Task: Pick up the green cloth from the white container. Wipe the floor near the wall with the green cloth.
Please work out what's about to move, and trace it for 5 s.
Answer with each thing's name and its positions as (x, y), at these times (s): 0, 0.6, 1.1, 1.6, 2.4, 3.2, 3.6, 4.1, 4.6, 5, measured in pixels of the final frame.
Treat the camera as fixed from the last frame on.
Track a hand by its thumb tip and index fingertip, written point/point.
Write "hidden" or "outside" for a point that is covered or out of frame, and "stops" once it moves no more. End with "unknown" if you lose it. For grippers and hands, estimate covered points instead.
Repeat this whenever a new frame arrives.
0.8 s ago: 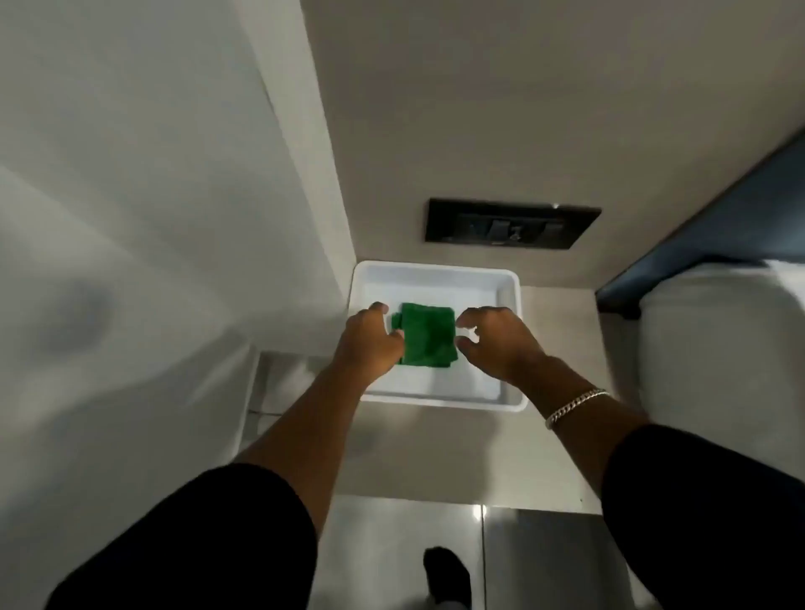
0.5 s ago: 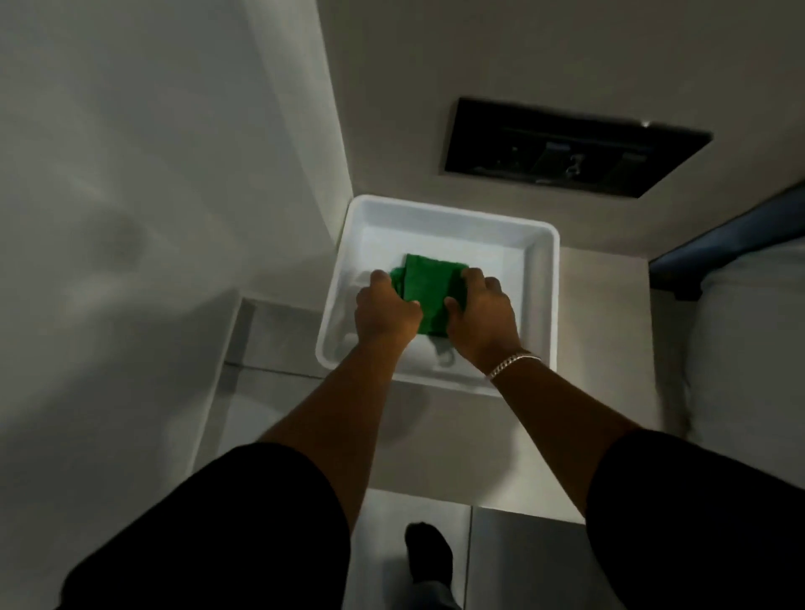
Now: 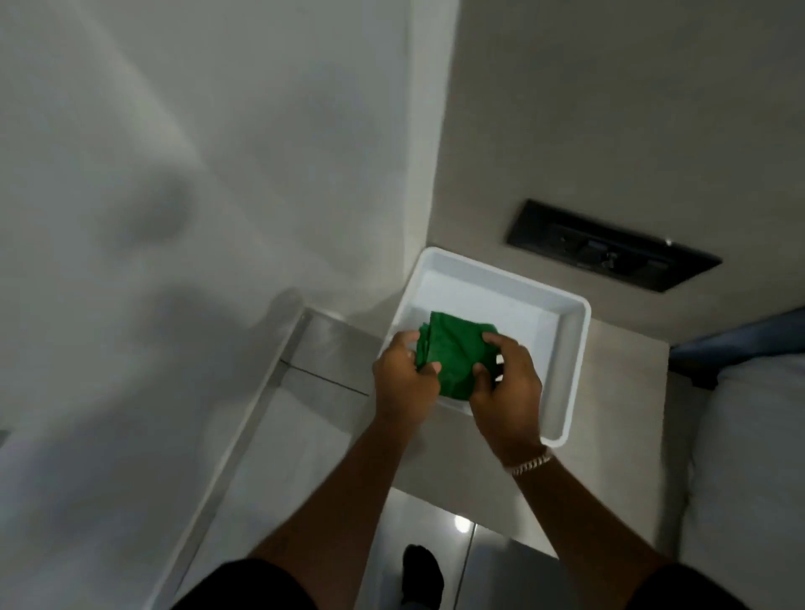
green cloth: (457, 353) (215, 590) outside (215, 592) (221, 546) (230, 513) (208, 558) (197, 585) (214, 547) (200, 575)
left hand: (434, 368)/(425, 341) outside/(173, 597) outside outside outside outside stops
right hand: (483, 369)/(489, 337) (244, 585)/(230, 556) (227, 592)/(210, 585) (207, 604)/(199, 581) (221, 570)/(209, 543) (213, 536)/(227, 502) (206, 580)/(202, 550) outside/(187, 580) (206, 573)/(208, 549) (209, 589)/(197, 570)

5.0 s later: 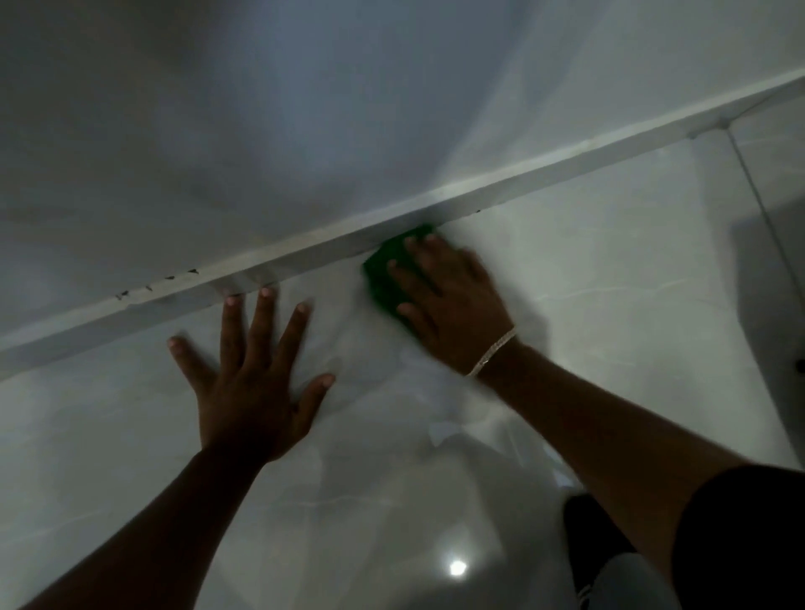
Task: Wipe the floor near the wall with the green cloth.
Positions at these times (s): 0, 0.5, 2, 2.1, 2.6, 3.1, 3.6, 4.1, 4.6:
green cloth: (402, 269) (371, 275) (512, 218) (510, 217) (508, 222) (513, 223) (375, 266) (519, 238) hidden
left hand: (329, 375)/(301, 307) (331, 377)/(300, 307) (332, 376)/(302, 308) (332, 376)/(300, 308) (331, 377)/(302, 308) (332, 376)/(302, 307) (328, 375)/(294, 304) (422, 288)/(412, 287) unknown
right hand: (407, 300)/(404, 259) (343, 307)/(353, 265) (505, 242)/(501, 219) (499, 247)/(505, 218) (493, 250)/(494, 222) (489, 251)/(504, 216) (368, 278)/(369, 264) (518, 264)/(515, 228) unknown

